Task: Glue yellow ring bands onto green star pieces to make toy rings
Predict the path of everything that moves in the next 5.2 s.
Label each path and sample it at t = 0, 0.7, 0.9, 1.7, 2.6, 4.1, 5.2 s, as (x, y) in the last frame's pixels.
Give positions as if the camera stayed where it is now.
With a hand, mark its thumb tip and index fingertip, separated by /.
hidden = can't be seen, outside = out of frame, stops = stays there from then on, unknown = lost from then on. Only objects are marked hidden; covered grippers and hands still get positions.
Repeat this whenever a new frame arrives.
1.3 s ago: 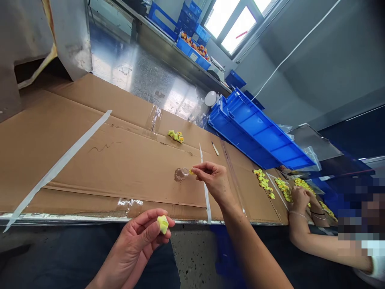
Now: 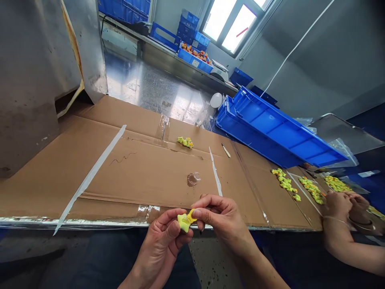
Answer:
green star piece: (183, 222) (182, 221) (183, 221) (184, 223) (195, 241) (195, 247) (193, 247)
yellow ring band: (191, 216) (189, 217) (189, 217) (188, 220) (204, 247) stops
left hand: (181, 220)/(184, 211) (180, 220)/(182, 211) (180, 220)/(182, 211) (183, 221)/(184, 213) (200, 256)/(191, 231) (198, 253)/(194, 235) (199, 259)/(191, 237)
right hand: (192, 211)/(193, 211) (190, 211)/(191, 211) (189, 213)/(191, 212) (192, 217)/(189, 220) (217, 261)/(205, 252) (215, 247)/(213, 237) (205, 251)/(204, 240)

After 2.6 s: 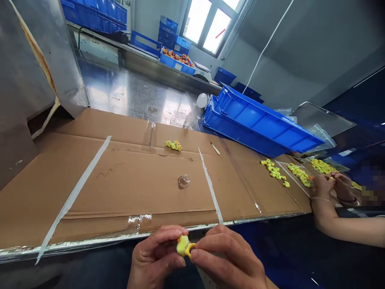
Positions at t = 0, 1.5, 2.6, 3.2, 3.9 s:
yellow ring band: (190, 250) (192, 248) (192, 248) (180, 241) (188, 238)
left hand: (187, 259)/(178, 235) (185, 257)/(184, 239) (189, 262)/(180, 242) (176, 244)/(176, 231) (184, 250)/(179, 243)
right hand: (203, 262)/(190, 255) (201, 248)/(197, 239) (194, 254)/(192, 243) (202, 236)/(197, 231) (191, 242)/(194, 237)

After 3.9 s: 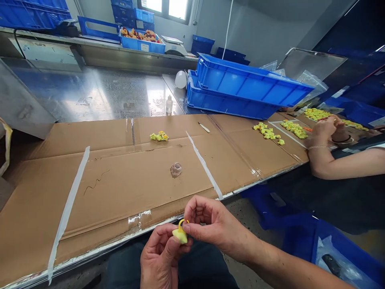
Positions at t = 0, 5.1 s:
left hand: (181, 236)/(178, 230) (186, 232)/(178, 217)
right hand: (180, 229)/(189, 221) (191, 210)/(188, 212)

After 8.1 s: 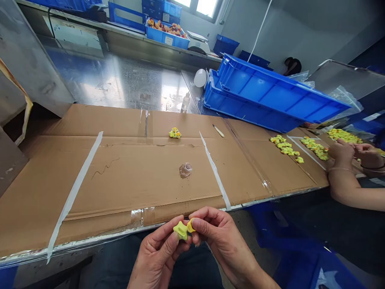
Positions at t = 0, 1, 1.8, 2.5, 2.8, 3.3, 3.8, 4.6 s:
green star piece: (181, 230) (181, 233) (175, 227) (172, 226) stops
yellow ring band: (191, 226) (190, 227) (194, 166) (193, 164) (192, 164) stops
left hand: (182, 230)/(183, 216) (185, 232)/(182, 221) (179, 228)/(174, 217) (171, 223)/(170, 222) (174, 223)/(172, 213) stops
right hand: (192, 220)/(190, 221) (190, 218)/(189, 223) (195, 162)/(194, 165) (194, 161)/(194, 164) (193, 161)/(192, 164) (190, 163)/(189, 166) (188, 163)/(188, 167) (190, 160)/(191, 163)

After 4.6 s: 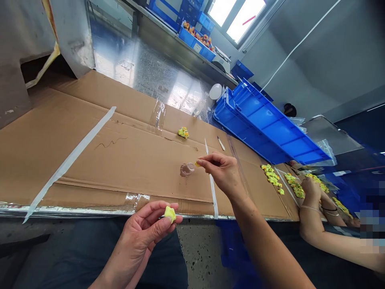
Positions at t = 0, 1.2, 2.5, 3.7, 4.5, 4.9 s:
green star piece: (170, 214) (182, 207) (184, 212) (178, 209) (181, 220) (182, 216)
yellow ring band: (197, 164) (192, 201) (189, 207) (184, 200) (186, 212) (189, 206)
left hand: (174, 214)/(172, 206) (187, 211)/(178, 198) (189, 218)/(181, 206) (184, 209)/(178, 203) (187, 223)/(176, 208) (188, 217)/(180, 206)
right hand: (199, 159)/(198, 163) (193, 196)/(194, 197) (191, 204)/(188, 205) (190, 197)/(185, 194) (187, 215)/(193, 215) (191, 197)/(189, 189)

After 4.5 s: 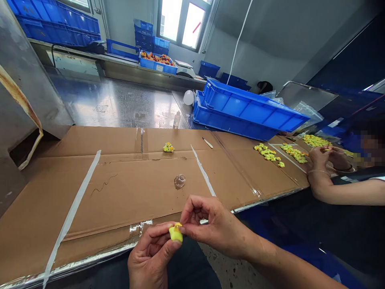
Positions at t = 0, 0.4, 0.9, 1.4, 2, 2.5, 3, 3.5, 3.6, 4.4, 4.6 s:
green star piece: (176, 234) (176, 230) (175, 229) (180, 233) (175, 231) (175, 231) (177, 239) (176, 233) (175, 234) (180, 241) (181, 242)
yellow ring band: (178, 226) (179, 219) (176, 218) (185, 225) (179, 220) (178, 221) (182, 232) (177, 223) (177, 223) (186, 232) (187, 233)
left hand: (181, 236)/(170, 225) (179, 230)/(175, 222) (179, 229)/(174, 220) (185, 239)/(174, 225) (180, 232)/(173, 223) (179, 235)/(175, 222) (179, 239)/(176, 226) (178, 237)/(175, 222) (178, 237)/(176, 221) (186, 247)/(177, 236) (186, 250)/(179, 238)
right hand: (179, 229)/(184, 226) (177, 211)/(175, 204) (178, 222)/(173, 212) (184, 227)/(182, 228) (179, 226)/(172, 205) (181, 215)/(176, 202) (192, 222)/(181, 208) (196, 209)/(183, 201) (195, 210)/(182, 201) (190, 230)/(185, 211) (188, 233)/(185, 215)

